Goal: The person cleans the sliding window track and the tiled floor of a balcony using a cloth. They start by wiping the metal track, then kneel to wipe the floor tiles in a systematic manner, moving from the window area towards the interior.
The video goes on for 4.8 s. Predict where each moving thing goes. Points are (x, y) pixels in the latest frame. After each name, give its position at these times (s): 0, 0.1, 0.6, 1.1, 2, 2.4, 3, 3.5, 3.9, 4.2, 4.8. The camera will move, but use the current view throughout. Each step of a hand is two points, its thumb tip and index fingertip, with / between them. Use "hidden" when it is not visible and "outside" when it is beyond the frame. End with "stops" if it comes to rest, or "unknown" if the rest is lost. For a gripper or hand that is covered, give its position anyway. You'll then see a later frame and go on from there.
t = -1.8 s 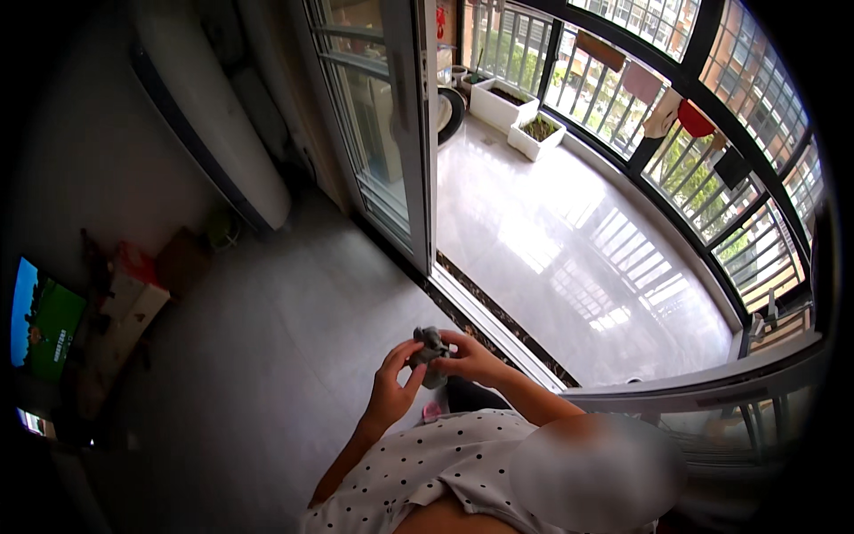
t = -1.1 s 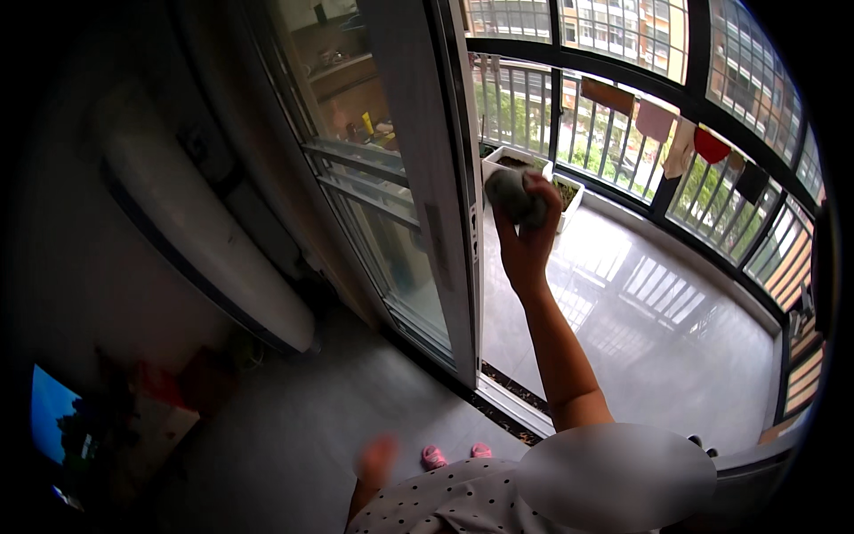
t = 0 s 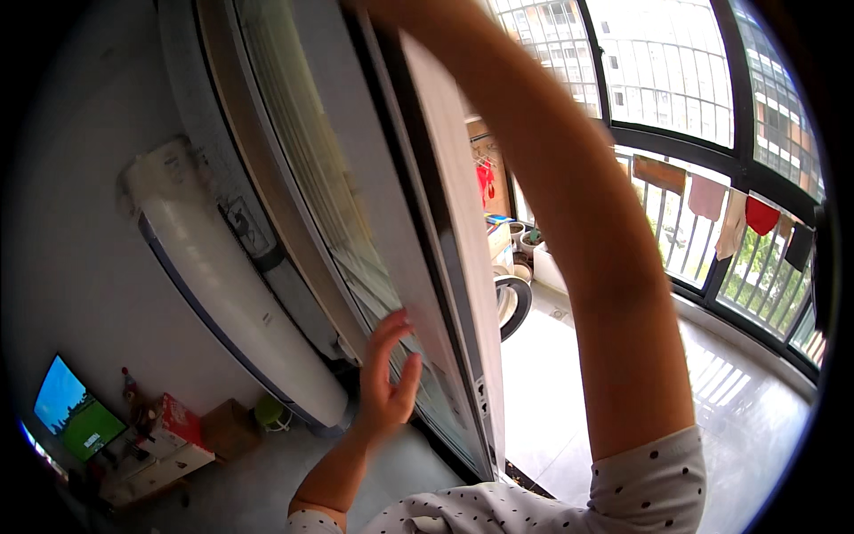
gray-green cleaning cloth: (377, 86) (373, 68) (480, 267) (487, 344) (491, 421) (477, 373) (496, 428) (494, 445) (498, 469) (494, 468) (499, 479)
left hand: (412, 358)/(406, 326) (409, 342)/(399, 304) (449, 346)/(392, 310) (444, 352)/(393, 309) (456, 337)/(399, 297) (453, 330)/(390, 301) (430, 443)/(436, 439) (439, 485)/(445, 486) (469, 479)/(473, 482) (483, 474)/(485, 476) (485, 473)/(488, 470)
right hand: outside (376, 98)/(362, 69) (471, 298)/(464, 282) (384, 141)/(387, 114) (482, 424)/(490, 410) (469, 393)/(481, 375) (491, 432)/(503, 417) (491, 454)/(490, 444) (498, 471)/(498, 463) (493, 471)/(493, 466) (496, 477)/(500, 474)

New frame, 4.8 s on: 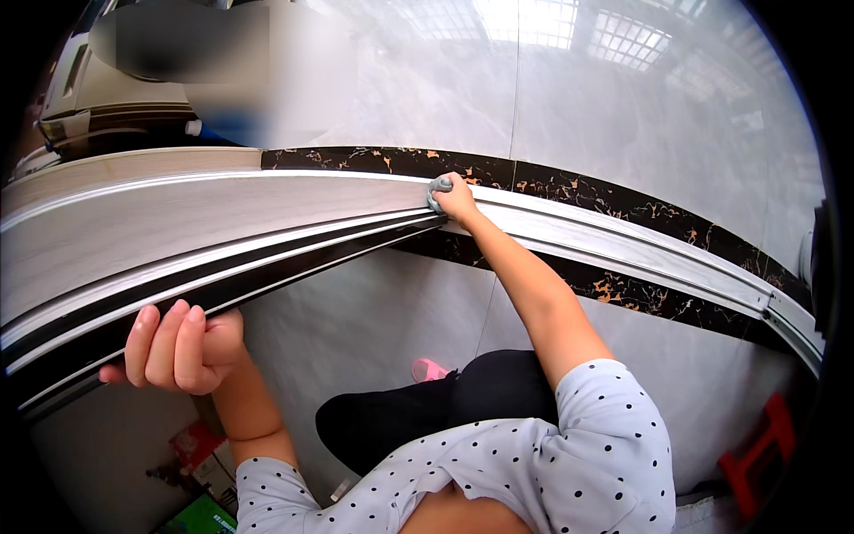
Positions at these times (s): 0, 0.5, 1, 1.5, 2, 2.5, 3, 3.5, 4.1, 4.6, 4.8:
gray-green cleaning cloth: (439, 194) (343, 262) (278, 288) (428, 245) (435, 217) (428, 220) (439, 239) (444, 264) (453, 234) (376, 291) (248, 349)
left hand: (183, 346)/(191, 316) (182, 354)/(186, 326) (194, 370)/(179, 336) (176, 349)/(174, 321) (180, 345)/(177, 323) (186, 342)/(181, 325) (189, 343)/(184, 319) (238, 344)/(245, 333) (327, 386)/(330, 382) (339, 363)/(344, 360) (340, 359)/(346, 356)
right hand: (429, 195)/(433, 184) (357, 293)/(332, 289) (291, 329)/(273, 335) (433, 259)/(422, 248) (440, 213)/(437, 204) (435, 216)/(428, 208) (445, 232)/(448, 227) (442, 254)/(437, 251) (446, 219)/(441, 221) (360, 269)/(354, 267) (283, 360)/(232, 344)

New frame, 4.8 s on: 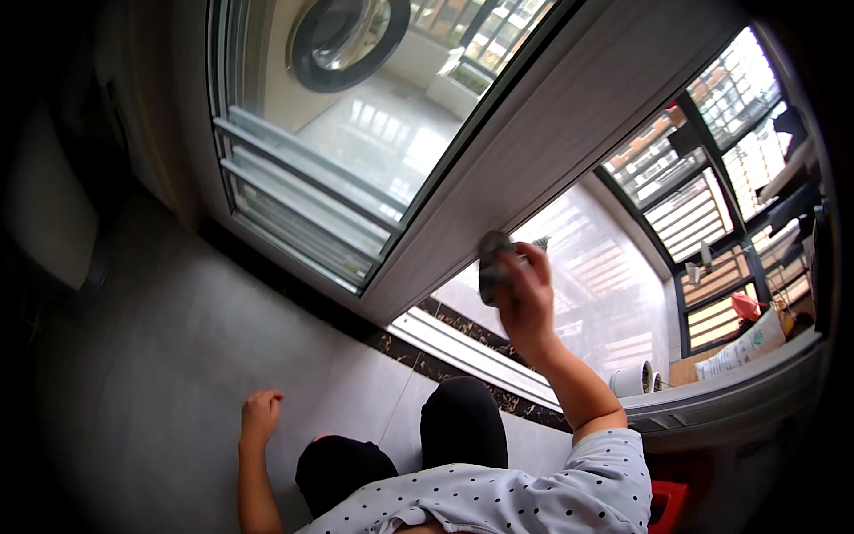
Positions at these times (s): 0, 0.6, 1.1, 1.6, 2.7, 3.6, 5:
gray-green cleaning cloth: (500, 264) (621, 18) (424, 251) (372, 320) (250, 252) hidden (303, 295)
left hand: (275, 397)/(281, 396) (274, 392)/(272, 385) (230, 398)/(202, 379) (251, 401)/(202, 379) (258, 401)/(209, 385) unknown
right hand: (496, 283)/(489, 258) (596, 29)/outside (419, 272)/(408, 259) (377, 299)/(372, 300) (250, 235)/(250, 230) outside (312, 300)/(304, 286)

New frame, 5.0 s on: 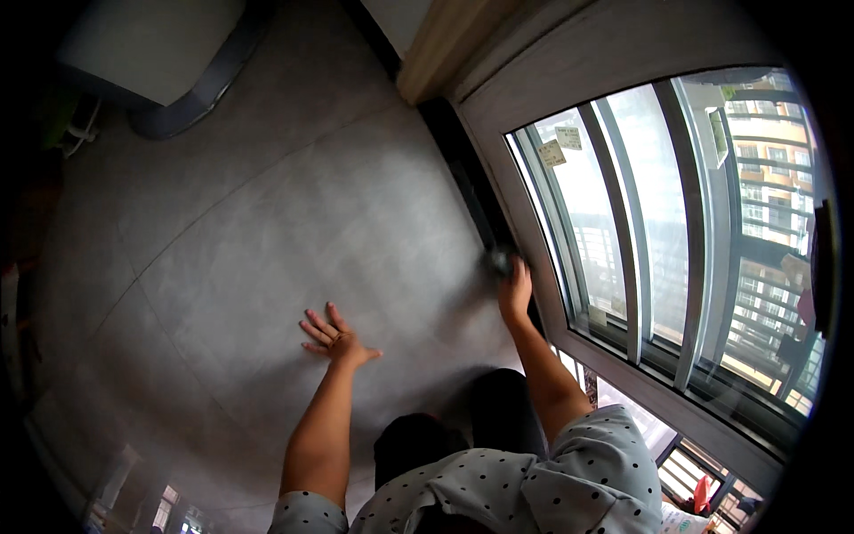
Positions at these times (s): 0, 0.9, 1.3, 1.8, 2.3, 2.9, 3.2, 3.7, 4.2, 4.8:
gray-green cleaning cloth: (500, 262) (458, 202) (256, 252) (313, 156) (327, 202) (372, 303) (367, 301) (358, 452) (284, 402) (409, 486)
left hand: (381, 353)/(325, 306) (381, 350)/(325, 300) (387, 352)/(338, 307) (390, 350)/(338, 299) (386, 346)/(341, 295) (397, 427)/(399, 423) (377, 480)/(368, 484) (415, 461)/(408, 461) (349, 462)/(346, 451) (405, 492)/(408, 495)
right hand: (507, 276)/(508, 254) (464, 227)/(460, 199) (274, 274)/(249, 271) (320, 172)/(316, 150) (335, 224)/(327, 207) (367, 303)/(360, 287) (373, 306)/(359, 289) (362, 452)/(356, 449) (295, 400)/(279, 402) (342, 473)/(338, 470)

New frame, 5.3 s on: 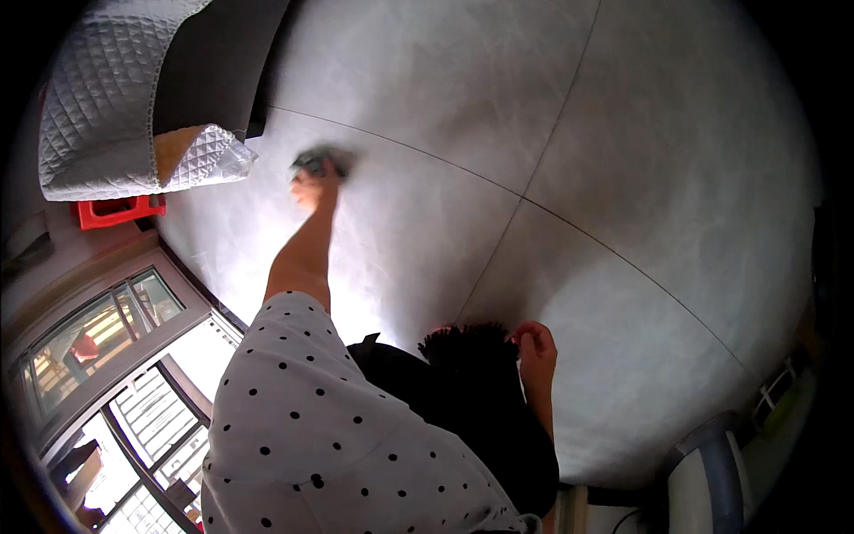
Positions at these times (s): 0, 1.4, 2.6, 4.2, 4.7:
gray-green cleaning cloth: (318, 166) (325, 306) (465, 207) (343, 182) (349, 195)
left hand: (329, 160)/(305, 172) (336, 291)/(326, 273) (472, 211)/(458, 201) (350, 195)/(340, 172) (353, 209)/(339, 186)
right hand: (526, 333)/(522, 325) (538, 346)/(533, 337) (542, 353)/(537, 346) (545, 334)/(541, 328) (545, 344)/(541, 336)

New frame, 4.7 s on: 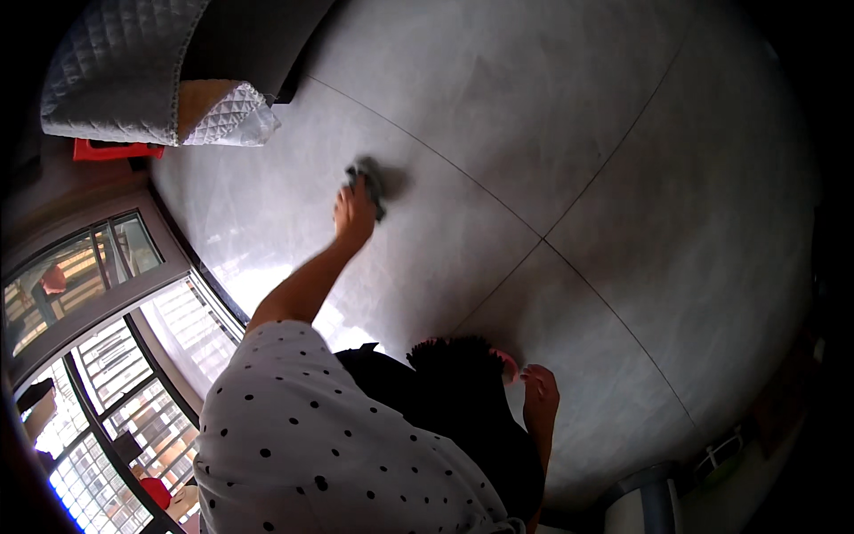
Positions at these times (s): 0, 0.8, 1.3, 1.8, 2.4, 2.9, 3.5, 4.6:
gray-green cleaning cloth: (366, 186) (364, 247) (360, 216) (313, 105) (452, 70) (547, 49) (493, 144) (595, 336)
left hand: (369, 202)/(360, 175) (359, 160)/(358, 172) (368, 231)/(348, 220) (329, 107)/(307, 108) (449, 89)/(445, 68) (545, 64)/(538, 58) (486, 164)/(490, 135) (600, 336)/(612, 321)
right hand: (531, 376)/(529, 368) (533, 381)/(532, 371) (536, 372)/(533, 363) (554, 378)/(552, 373) (577, 351)/(573, 344) (549, 376)/(546, 370) (549, 387)/(545, 380) (601, 358)/(591, 326)

